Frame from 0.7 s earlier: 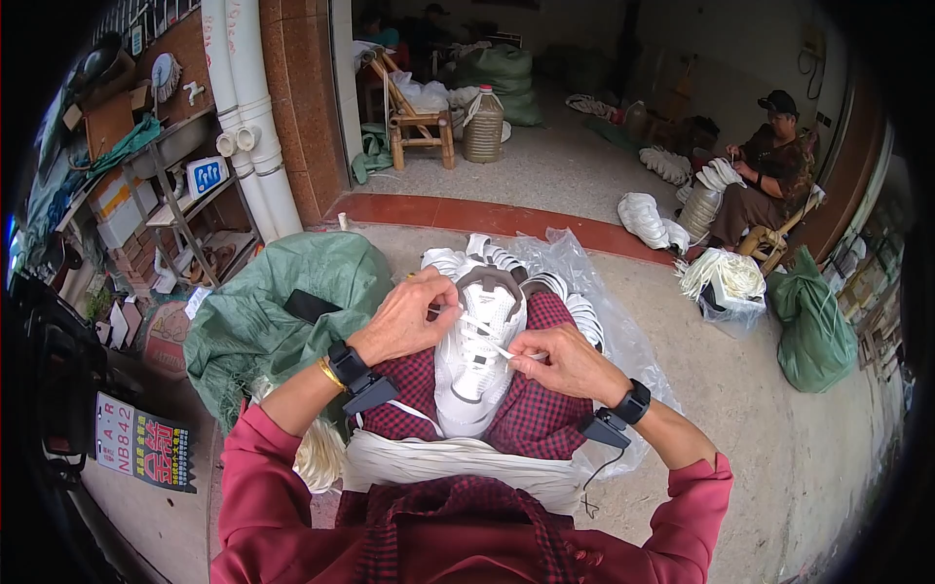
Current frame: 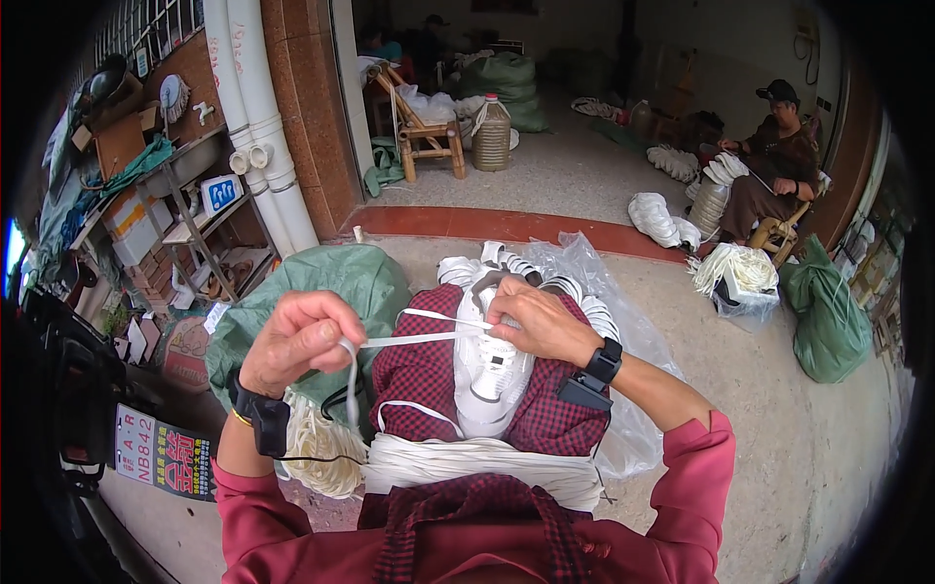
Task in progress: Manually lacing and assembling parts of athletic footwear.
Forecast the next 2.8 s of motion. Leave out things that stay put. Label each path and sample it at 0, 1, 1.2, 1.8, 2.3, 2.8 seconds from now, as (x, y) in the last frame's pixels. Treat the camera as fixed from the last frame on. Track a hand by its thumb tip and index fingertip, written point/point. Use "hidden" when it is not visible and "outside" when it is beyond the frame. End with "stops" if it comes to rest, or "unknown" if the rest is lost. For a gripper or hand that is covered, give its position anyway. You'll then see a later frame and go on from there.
white flat shoelace: (431, 336) (507, 339) (511, 335) (489, 333) (495, 344) (511, 338)
left hand: (333, 325)/(359, 340) (241, 307)/(245, 299) (247, 299)/(252, 295) (446, 293)/(451, 295) (477, 310)/(483, 309) (482, 312)/(486, 312)
right hand: (496, 331)/(496, 319) (744, 316)/(746, 305) (753, 316)/(754, 308) (531, 324)/(528, 318) (526, 326)/(526, 323) (532, 328)/(529, 325)

